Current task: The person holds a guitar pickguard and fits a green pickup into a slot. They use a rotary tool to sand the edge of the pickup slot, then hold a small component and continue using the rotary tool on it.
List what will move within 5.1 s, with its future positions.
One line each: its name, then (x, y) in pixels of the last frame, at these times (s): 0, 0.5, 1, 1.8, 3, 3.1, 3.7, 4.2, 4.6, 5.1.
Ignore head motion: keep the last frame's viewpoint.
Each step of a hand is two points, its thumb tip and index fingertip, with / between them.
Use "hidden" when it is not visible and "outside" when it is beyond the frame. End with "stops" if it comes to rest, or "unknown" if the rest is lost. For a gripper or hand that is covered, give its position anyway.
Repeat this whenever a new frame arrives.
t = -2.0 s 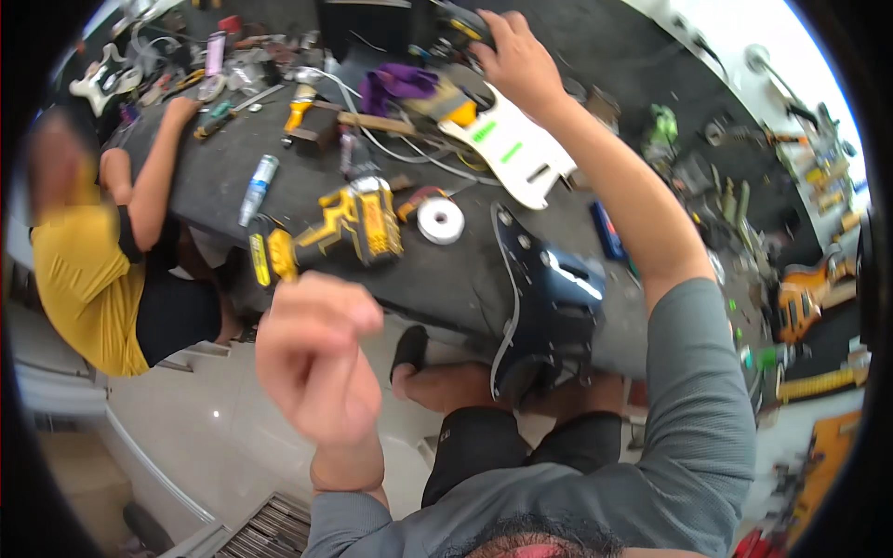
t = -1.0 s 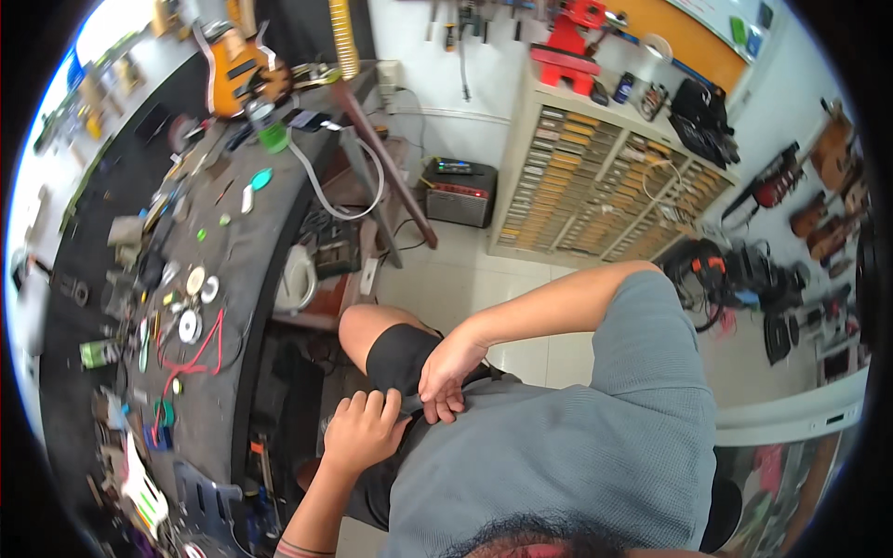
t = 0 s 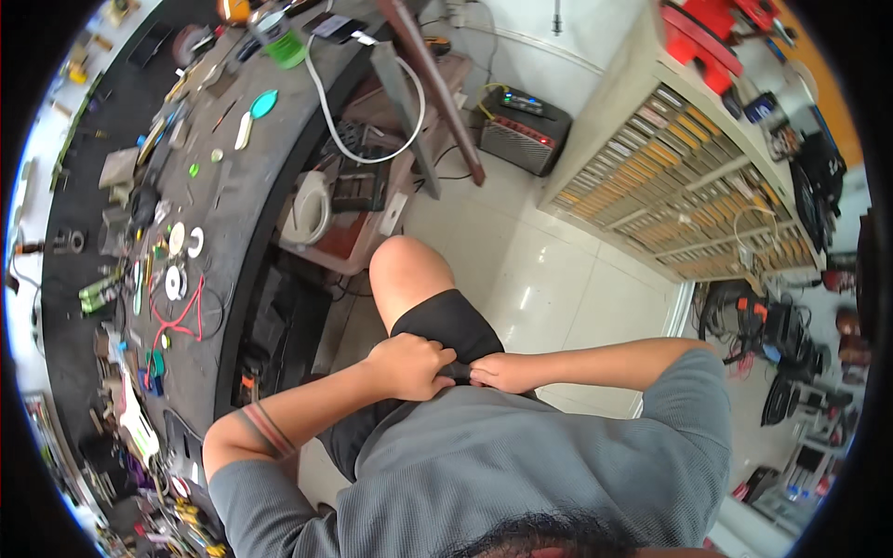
grey and yellow rotary tool: (455, 371) (427, 366) (291, 429) (239, 414) (256, 434) (260, 438) (270, 456) (265, 449) (284, 439) (324, 413)
left hand: (447, 384)/(443, 362) (422, 385)/(408, 363) (295, 431)/(297, 410) (226, 408)/(230, 391) (185, 528)/(181, 529) (196, 533)/(192, 540) (217, 522)/(204, 532) (221, 529)/(208, 535) (219, 526)/(195, 522) (370, 497)/(358, 491)
right hand: (468, 376)/(476, 387) (440, 360)/(454, 370) (232, 251)/(200, 260) (209, 204)/(230, 215) (228, 429)/(248, 422) (231, 432)/(253, 425) (256, 455)/(268, 452) (260, 453)/(266, 452) (270, 440)/(282, 435) (303, 414)/(315, 411)

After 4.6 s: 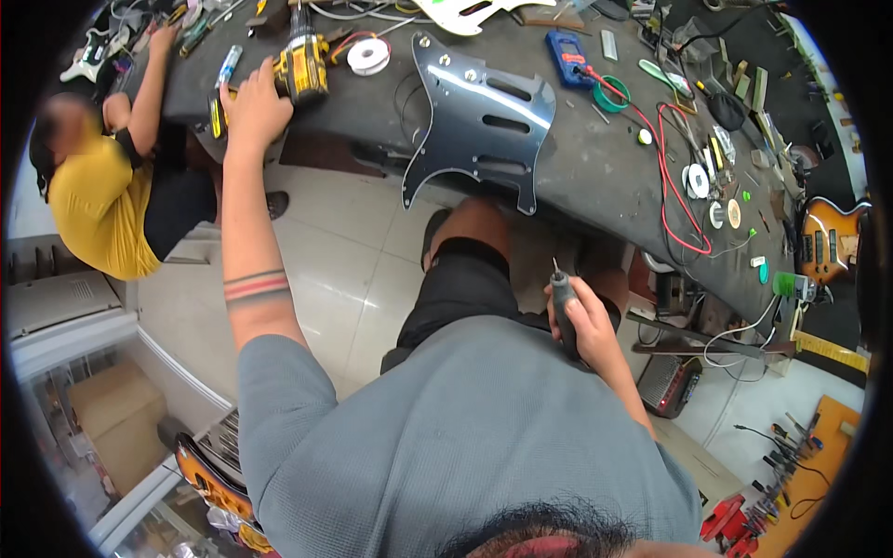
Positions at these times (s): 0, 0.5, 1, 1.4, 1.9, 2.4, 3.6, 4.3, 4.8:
grey and yellow rotary tool: (565, 312) (574, 339) (573, 350) (576, 317) (533, 288) (475, 24) outside outside outside
yellow cordless drill: (286, 75) (286, 75) (286, 75) (288, 75) (242, 66) (224, 68) stops
white pickguard with green pickups: (472, 10) (472, 10) (472, 10) (472, 10) (472, 10) (472, 10) outside outside outside
red-handled pliers: hidden hidden hidden hidden hidden hidden (465, 1) outside (346, 1)
left hand: (276, 97)/(272, 54) (429, 352)/(433, 337) (390, 288)/(389, 278) (296, 90)/(289, 46) (245, 79)/(237, 40) (251, 60)/(249, 33) (316, 45)/(319, 32) (484, 3)/outside (327, 20)/(321, 13)
right hand: (567, 299)/(550, 292) (575, 320)/(559, 315) (571, 330)/(557, 322) (576, 303)/(560, 286) (534, 266)/(512, 258) (478, 52)/(483, 19) outside outside outside

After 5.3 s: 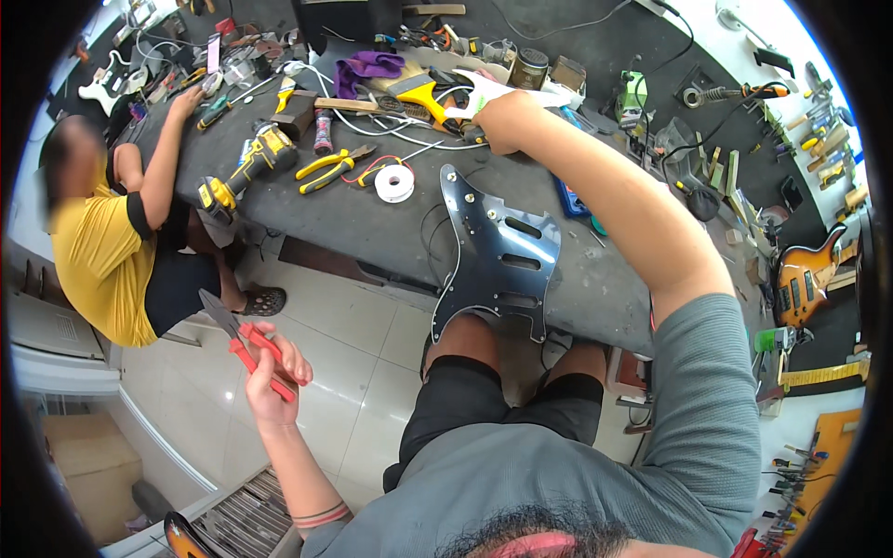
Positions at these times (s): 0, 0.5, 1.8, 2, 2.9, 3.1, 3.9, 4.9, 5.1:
grey and yellow rotary tool: (474, 133) (544, 272) (576, 426) (573, 440) (604, 423) (617, 428) (609, 497) stops
white pickguard with green pickups: (497, 93) (514, 110) stops
red-handled pliers: (248, 342) (383, 386) (522, 418) (517, 419) (306, 139) stops
clear drawer of packets and small tools: hidden hidden hidden hidden hidden hidden (701, 557) outside outside
left hand: (265, 353)/(274, 325) (402, 388)/(387, 342) (502, 423)/(518, 402) (505, 430)/(519, 397) (525, 300)/(532, 261) (593, 452)/(626, 411) (634, 489)/(614, 500) (625, 487)/(610, 500) (624, 490)/(609, 502)
right hand: (504, 141)/(489, 128) (552, 308)/(541, 260) (568, 433)/(573, 412) (566, 439)/(555, 429) (601, 426)/(605, 406) (625, 441)/(633, 427) (670, 535)/(671, 529) outside outside

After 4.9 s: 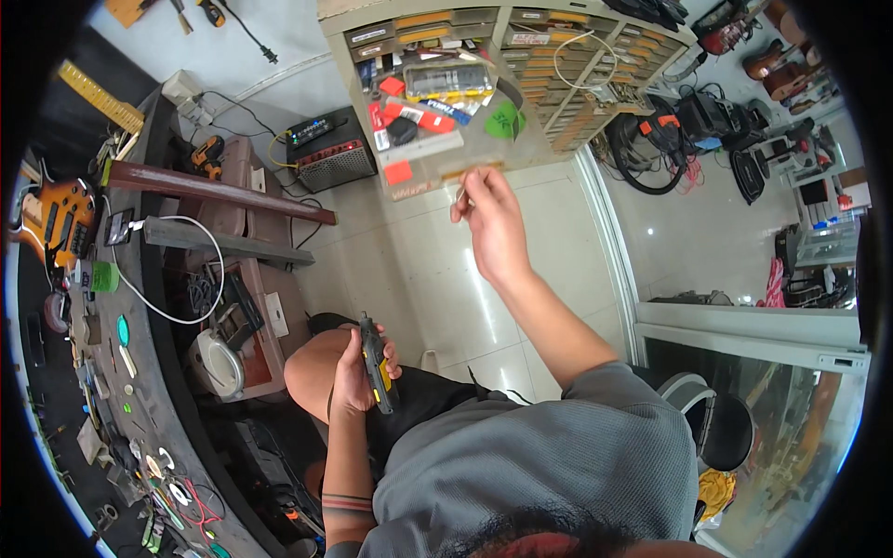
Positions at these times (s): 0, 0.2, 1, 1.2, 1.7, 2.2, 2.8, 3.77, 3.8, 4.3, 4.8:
grey and yellow rotary tool: (377, 365) (378, 361) (376, 359) (379, 360) (360, 371) (318, 524) (377, 535) stops
clear drawer of packets and small tools: (446, 126) (454, 129) (439, 122) (445, 126) (461, 210) (361, 419) (350, 445) stops
clear bit case with yellow latches: (448, 81) (448, 81) (448, 81) (448, 81) (461, 180) (317, 467) (322, 520) (298, 522) stops
left hand: (350, 327)/(381, 329) (355, 324)/(385, 326) (352, 323)/(383, 325) (354, 323)/(385, 324) (334, 342)/(359, 336) (329, 508)/(318, 505) (378, 519)/(373, 521) stops
right hand: (474, 170)/(464, 178) (482, 190)/(471, 196) (526, 109)/(538, 96) (526, 106)/(518, 113) (556, 185)/(541, 182) (343, 351)/(337, 346) (343, 470)/(328, 470) (347, 482)/(341, 480) (346, 486)/(340, 485) (362, 494)/(354, 496) (326, 504)/(333, 510)

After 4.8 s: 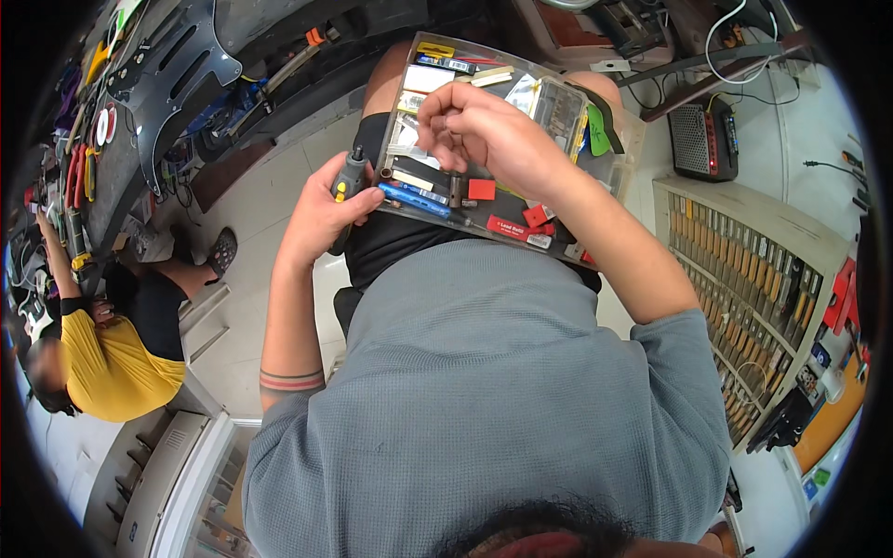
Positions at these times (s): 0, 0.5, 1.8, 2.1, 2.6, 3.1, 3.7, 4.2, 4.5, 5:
grey and yellow rotary tool: (347, 191) (345, 194) (374, 113) (559, 88) (570, 157) (566, 154) (569, 153) (576, 162) (577, 156) (572, 155)
clear drawer of packets and small tools: (498, 146) (506, 145) (562, 149) (658, 213) (717, 298) (748, 301) (752, 293) (753, 293) (750, 295) (765, 297)
clear bit case with yellow latches: (560, 119) (560, 119) (642, 174) (714, 268) (727, 333) (751, 332) (753, 319) (757, 319) (754, 320) (772, 318)
left hand: (384, 192)/(372, 179) (381, 191)/(368, 179) (414, 119)/(432, 76) (610, 91)/(614, 72) (614, 154)/(609, 149) (611, 148)/(606, 144) (610, 147)/(605, 147) (620, 155)/(613, 156) (620, 153)/(613, 152) (617, 151)/(609, 149)
right hand: (443, 120)/(422, 127) (393, 184)/(397, 169) (658, 199)/(620, 183) (672, 300)/(657, 268) (683, 335)/(691, 307) (719, 324)/(728, 302) (722, 319)/(728, 294) (724, 320)/(731, 295) (719, 319)/(725, 294) (757, 321)/(755, 300)

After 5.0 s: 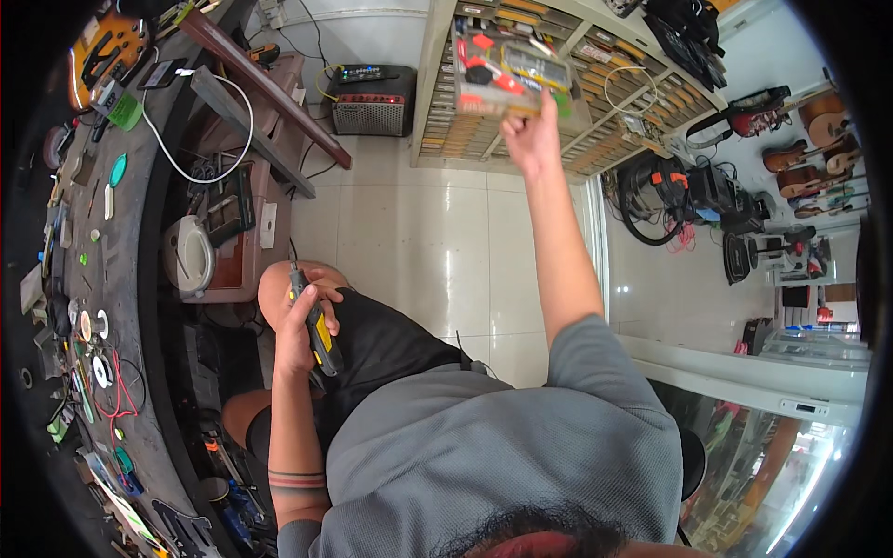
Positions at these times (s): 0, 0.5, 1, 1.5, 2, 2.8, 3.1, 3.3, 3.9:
grey and yellow rotary tool: (314, 322) (305, 330) (310, 321) (307, 324) (303, 316) (311, 306) (320, 301) (320, 303) (327, 312)
clear drawer of packets and small tools: (513, 73) (509, 31) (507, 15) (507, 15) (507, 15) (507, 15) (507, 15) (507, 15) hidden
clear drawer of polishing wheels: hidden (501, 53) (500, 35) (500, 97) (507, 91) (497, 93) stops
dark sandpaper strip: hidden hidden hidden (535, 74) (535, 74) (534, 57) (555, 79) (540, 95) (540, 95)
small rotary tool bit: hidden hidden hidden hidden hidden hidden hidden (515, 48) (325, 233)
left hand: (311, 284)/(321, 273) (295, 293)/(308, 280) (306, 282)/(317, 271) (299, 286)/(312, 274) (293, 280)/(307, 267) (304, 270)/(317, 261) (302, 261)/(322, 254) (299, 262)/(321, 256) (344, 311)/(347, 279)
right hand: (542, 86)/(519, 86) (513, 35)/(491, 51) (512, 31)/(500, 45) (524, 133)/(517, 150) (518, 141)/(511, 147) (525, 88)/(532, 80) (503, 58)/(506, 53) (515, 50)/(517, 46) (337, 232)/(331, 214)

